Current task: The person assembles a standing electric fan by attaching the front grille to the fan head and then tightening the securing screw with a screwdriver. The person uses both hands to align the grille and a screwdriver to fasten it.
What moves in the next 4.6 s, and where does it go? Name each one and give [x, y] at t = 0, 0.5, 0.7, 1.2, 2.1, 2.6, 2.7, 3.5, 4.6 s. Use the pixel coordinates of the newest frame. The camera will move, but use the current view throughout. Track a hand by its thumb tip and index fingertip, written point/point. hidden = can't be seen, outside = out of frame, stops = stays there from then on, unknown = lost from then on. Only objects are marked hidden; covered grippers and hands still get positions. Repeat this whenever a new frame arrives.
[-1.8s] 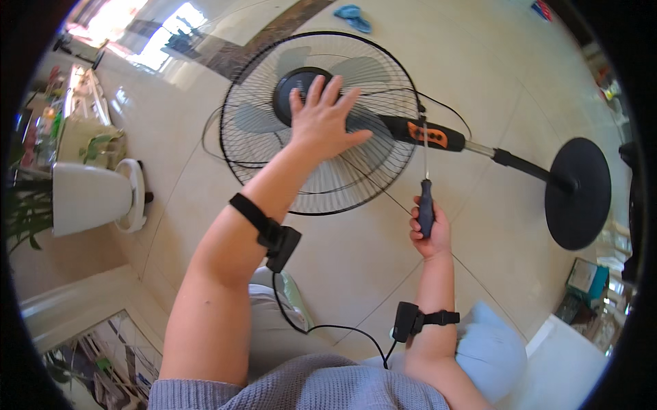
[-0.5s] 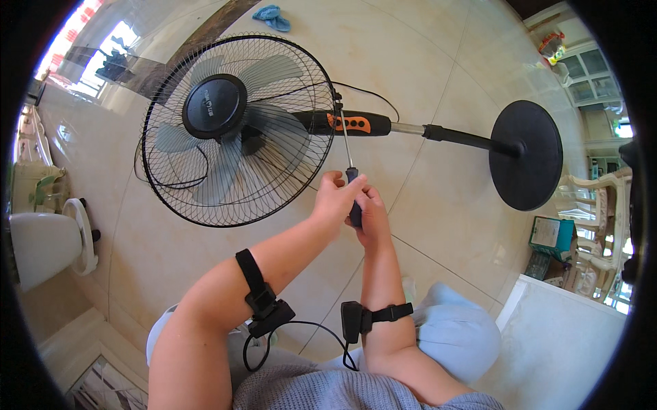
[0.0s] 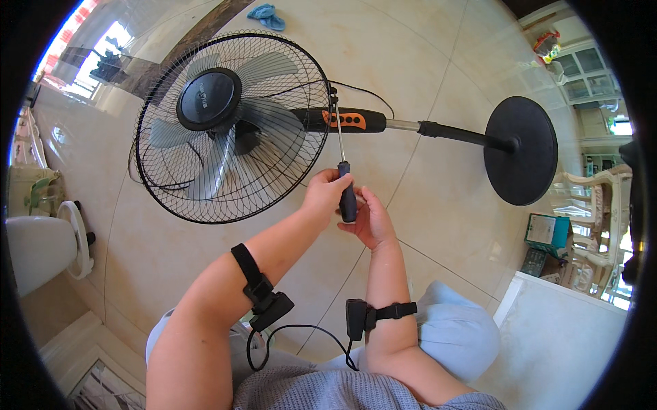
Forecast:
screwdriver with dark handle: [344, 170] [346, 167] [344, 167] [348, 169] [347, 171] [344, 172] [344, 172] [336, 175] [333, 181]
left hand: [348, 175]/[348, 178] [349, 173]/[348, 170] [347, 172]/[346, 168] [350, 173]/[344, 165] [349, 176]/[345, 169] [346, 176]/[344, 168] [347, 175]/[345, 166] [339, 178]/[337, 167] [337, 185]/[333, 177]
right hand: [362, 187]/[347, 191] [357, 191]/[343, 196] [353, 191]/[344, 195] [361, 189]/[348, 191] [361, 189]/[347, 194] [354, 191]/[342, 193] [355, 192]/[342, 194] [362, 155]/[365, 147] [330, 113]/[328, 100]

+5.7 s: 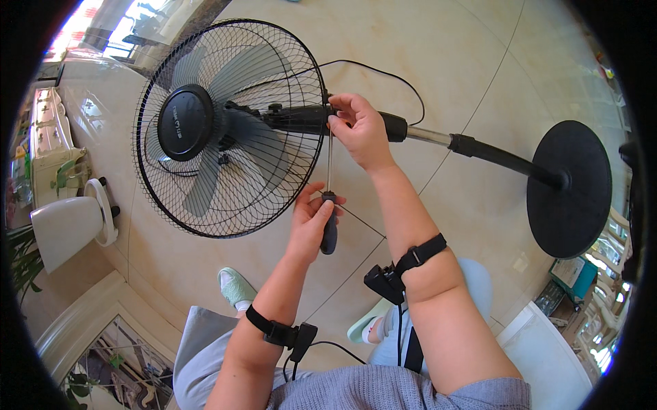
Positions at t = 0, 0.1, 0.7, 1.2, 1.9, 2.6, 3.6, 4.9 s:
left hand: [333, 205]/[328, 189] [334, 208]/[322, 198] [327, 203]/[327, 198] [329, 205]/[325, 199] stops

